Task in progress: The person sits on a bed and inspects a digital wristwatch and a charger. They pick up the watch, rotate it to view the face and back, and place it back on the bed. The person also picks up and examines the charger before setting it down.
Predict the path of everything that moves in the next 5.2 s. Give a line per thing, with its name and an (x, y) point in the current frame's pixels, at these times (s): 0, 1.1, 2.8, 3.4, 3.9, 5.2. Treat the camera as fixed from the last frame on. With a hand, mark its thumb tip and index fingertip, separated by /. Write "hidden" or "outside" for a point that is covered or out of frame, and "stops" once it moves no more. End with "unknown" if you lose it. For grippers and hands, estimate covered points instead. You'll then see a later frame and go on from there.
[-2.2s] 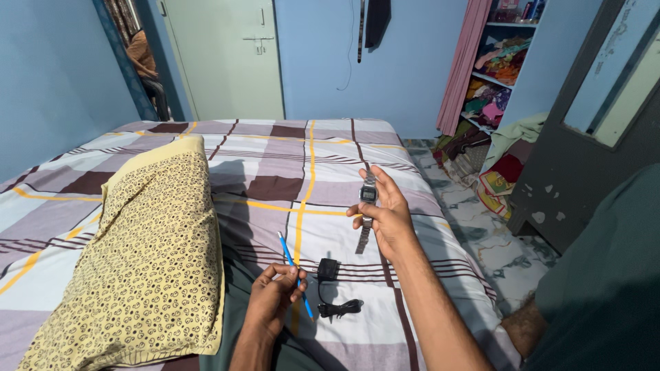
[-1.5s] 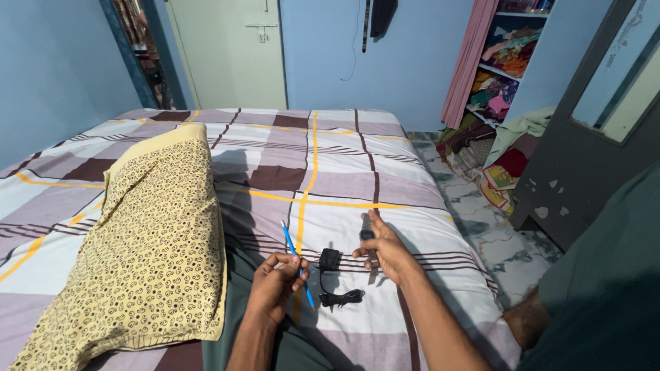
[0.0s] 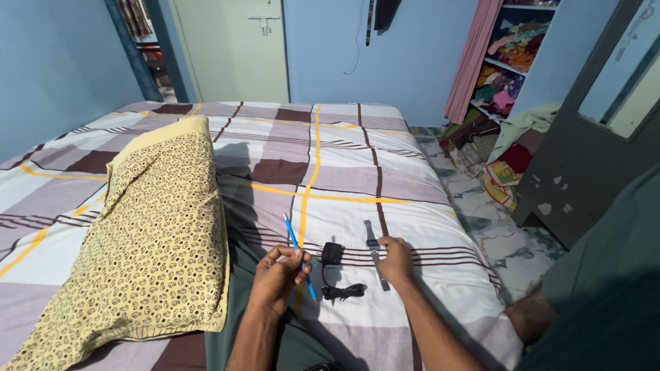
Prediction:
silver digital wristwatch: (373, 245) (372, 275) (363, 252) stops
black charger with coiled cable: (333, 262) (333, 262) (333, 262) (332, 256) (331, 259) (405, 238)
right hand: (386, 258)/(381, 242) (372, 274)/(371, 275) (371, 264)/(371, 267) (331, 285)/(332, 249) (322, 309)/(315, 269) (413, 221)/(413, 213)

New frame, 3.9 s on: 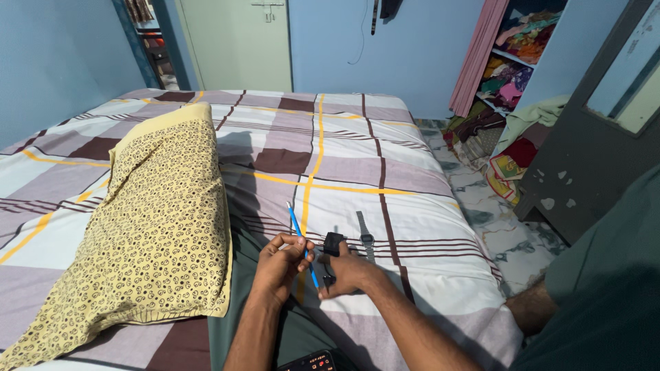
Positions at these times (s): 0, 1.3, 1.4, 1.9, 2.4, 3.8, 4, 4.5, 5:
black charger with coiled cable: (333, 248) (408, 229) (398, 228) (318, 246) (322, 245) (382, 216) (361, 237) (376, 219) (409, 209)
right hand: (323, 298)/(317, 258) (416, 212)/(416, 205) (403, 209)/(405, 196) (334, 274)/(329, 263) (334, 259)/(326, 249) (350, 241)/(347, 228) (344, 268)/(335, 255) (376, 215)/(377, 203) (398, 201)/(402, 188)

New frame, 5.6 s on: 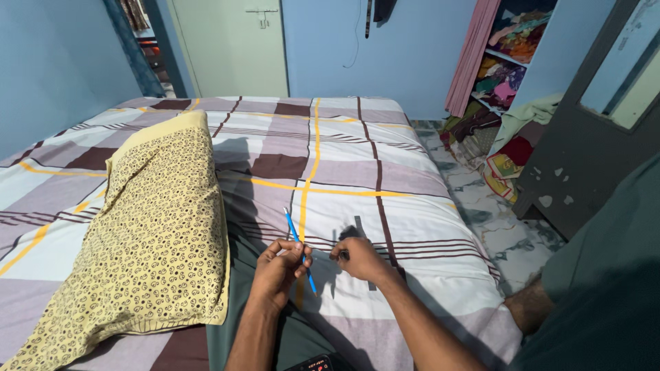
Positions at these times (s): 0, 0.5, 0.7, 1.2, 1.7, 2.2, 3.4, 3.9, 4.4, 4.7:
silver digital wristwatch: (363, 239) (363, 239) (363, 239) (364, 244) (356, 251) (358, 243) (362, 182) (365, 190) (366, 193) (367, 195)
black charger with coiled cable: (348, 243) (327, 255) stops
right hand: (338, 261)/(332, 255) (328, 289)/(321, 284) (328, 287)/(321, 282) (362, 262)/(360, 239) (350, 262)/(362, 254) (355, 248)/(358, 244) (357, 191)/(352, 181) (359, 187)/(355, 191) (372, 179)/(359, 192) (375, 182)/(360, 188)

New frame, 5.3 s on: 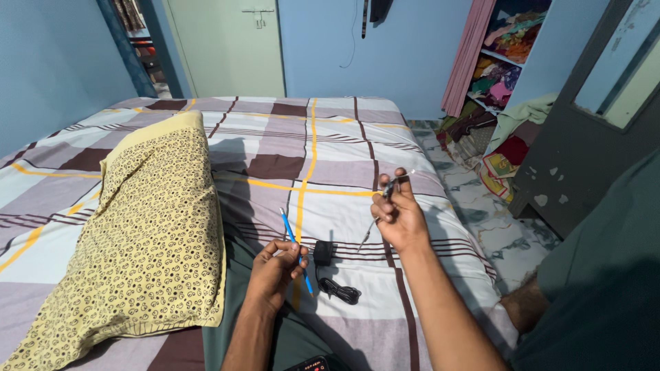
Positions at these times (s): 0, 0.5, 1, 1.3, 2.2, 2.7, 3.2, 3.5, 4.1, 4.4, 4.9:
silver digital wristwatch: (388, 191) (386, 194) (373, 212) (370, 202) (359, 179) (357, 179) (352, 178) (354, 178) (360, 194) (382, 208) (392, 222)
right hand: (389, 187)/(397, 173) (382, 196)/(381, 174) (377, 213)/(363, 211) (383, 182)/(359, 190) (371, 151)/(334, 160) (365, 155)/(331, 159) (358, 151)/(324, 157) (357, 150)/(319, 154) (364, 147)/(340, 148) (389, 157)/(362, 155) (400, 167)/(375, 160)

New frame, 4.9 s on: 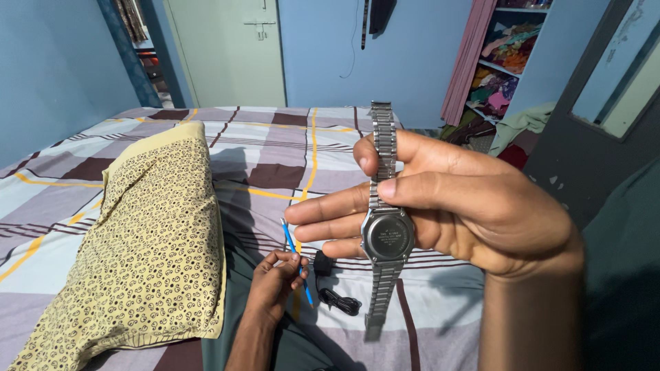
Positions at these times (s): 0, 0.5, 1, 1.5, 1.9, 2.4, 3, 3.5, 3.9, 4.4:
silver digital wristwatch: (388, 235) (393, 237) (394, 237) (388, 234) (391, 232) (396, 209) (403, 239) (409, 234) (417, 233) (416, 232)
right hand: (395, 182)/(371, 175) (401, 178)/(371, 175) (402, 181)/(368, 174) (396, 176)/(362, 172) (396, 172)/(361, 171) (404, 130)/(372, 149) (393, 127)/(360, 139) (392, 127)/(368, 138) (399, 126)/(370, 133) (401, 122)/(365, 129)

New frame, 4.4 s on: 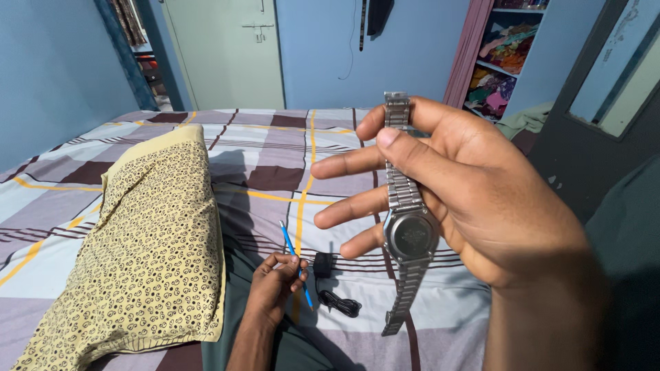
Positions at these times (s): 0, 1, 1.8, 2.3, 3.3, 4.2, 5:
silver digital wristwatch: (410, 236) (405, 204) (379, 214) (389, 218) (379, 225) (370, 228) (357, 236)
right hand: (393, 126)/(359, 133) (400, 87)/(404, 135) (405, 85)/(396, 149) (392, 95)/(397, 145) (380, 94)/(346, 143) (362, 106)/(327, 153) (347, 117)/(316, 162)

